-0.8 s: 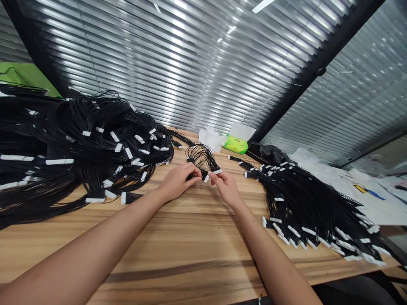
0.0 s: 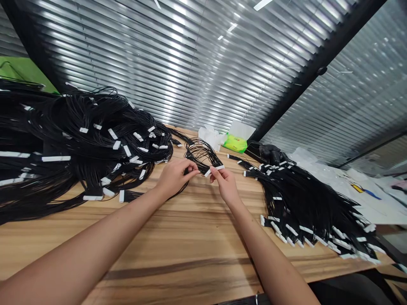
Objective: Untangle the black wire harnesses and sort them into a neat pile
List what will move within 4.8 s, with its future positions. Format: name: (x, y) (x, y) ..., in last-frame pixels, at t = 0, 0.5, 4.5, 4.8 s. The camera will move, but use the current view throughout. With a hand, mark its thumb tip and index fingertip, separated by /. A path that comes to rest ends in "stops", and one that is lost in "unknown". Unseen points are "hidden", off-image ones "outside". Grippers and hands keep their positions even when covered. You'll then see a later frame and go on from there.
black wire harness with white connectors: (197, 157) (199, 155) (181, 171) (182, 171)
left hand: (199, 170)/(196, 171) (193, 163)/(188, 173) (186, 160)/(188, 161) (198, 171)/(197, 171)
right hand: (211, 166)/(209, 176) (218, 163)/(214, 171) (198, 176)/(195, 183) (195, 177)/(192, 187)

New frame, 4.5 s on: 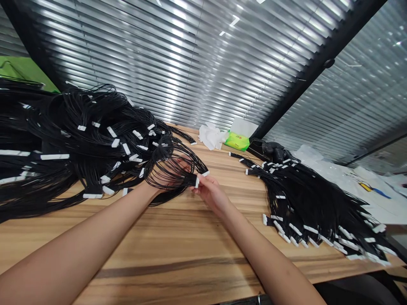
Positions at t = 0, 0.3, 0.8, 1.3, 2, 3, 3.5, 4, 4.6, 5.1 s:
black wire harness with white connectors: (181, 169) (181, 169) (181, 168) (180, 169) (179, 170) (188, 163) (201, 154) (199, 152) (199, 154) (197, 156)
left hand: (185, 158)/(188, 159) (198, 169)/(197, 169) unknown
right hand: (197, 174)/(194, 181) (195, 175)/(191, 185) (196, 173)/(194, 183) (197, 174)/(192, 180) (194, 176)/(192, 186) (205, 168)/(204, 180) (218, 163)/(215, 172) (215, 164)/(212, 174) (212, 165)/(210, 177) (210, 165)/(210, 176)

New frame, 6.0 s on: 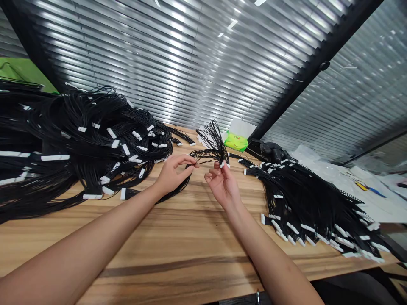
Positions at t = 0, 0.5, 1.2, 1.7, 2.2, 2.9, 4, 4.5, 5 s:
black wire harness with white connectors: (203, 152) (202, 153) (193, 157) (184, 165) (182, 167) (180, 170) (182, 168) stops
left hand: (195, 166)/(196, 164) (193, 163)/(185, 165) (195, 163)/(195, 155) (194, 158)/(192, 160) (195, 160)/(192, 163) unknown
right hand: (222, 159)/(222, 163) (217, 162)/(217, 168) (208, 166)/(207, 173) (200, 172)/(196, 178) (200, 172)/(195, 178) (196, 175)/(191, 183) (195, 176)/(193, 190) stops

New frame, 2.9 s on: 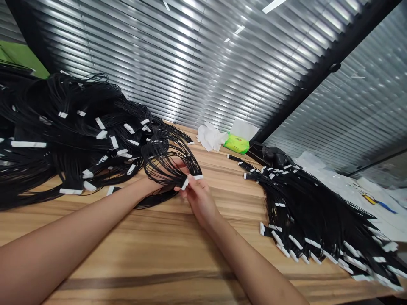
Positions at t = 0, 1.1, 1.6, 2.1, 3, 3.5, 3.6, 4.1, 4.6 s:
black wire harness with white connectors: (170, 168) (174, 167) (173, 166) (174, 165) (196, 155) (195, 155) (194, 154) (190, 157) (190, 155)
right hand: (189, 174)/(182, 183) (188, 176)/(185, 191) (186, 175)/(184, 193) (186, 175)/(185, 191) (208, 166)/(202, 178) (206, 164)/(201, 176) (205, 163)/(201, 176) (198, 165)/(198, 177) (202, 163)/(200, 174)

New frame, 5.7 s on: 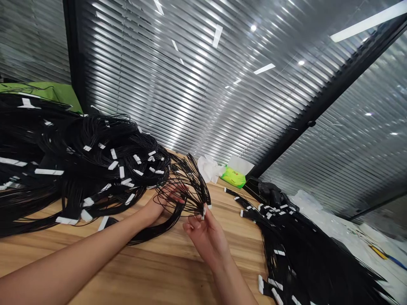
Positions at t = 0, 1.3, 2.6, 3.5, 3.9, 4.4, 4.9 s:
black wire harness with white connectors: (182, 193) (172, 201) (176, 199) (198, 188) (196, 187) stops
left hand: (179, 187)/(185, 186) (186, 197)/(187, 196) (195, 204)/(195, 207) (194, 204)/(194, 200) stops
right hand: (206, 205)/(204, 211) (192, 211)/(185, 213) (189, 210)/(185, 226) (210, 199)/(206, 208) (208, 201)/(203, 208) (207, 201)/(202, 210) (205, 202)/(200, 211)

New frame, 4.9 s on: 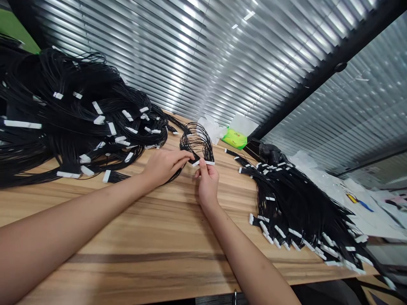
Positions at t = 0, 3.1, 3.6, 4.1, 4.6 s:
black wire harness with white connectors: (191, 147) (167, 156) (176, 156) (193, 143) (194, 144)
left hand: (189, 158)/(192, 158) (191, 164)/(191, 163) (188, 152)/(188, 154) (183, 145)/(181, 141) (190, 156)/(192, 154)
right hand: (202, 158)/(198, 167) (186, 165)/(181, 173) (194, 161)/(190, 171) (208, 158)/(203, 165) (208, 158)/(202, 168)

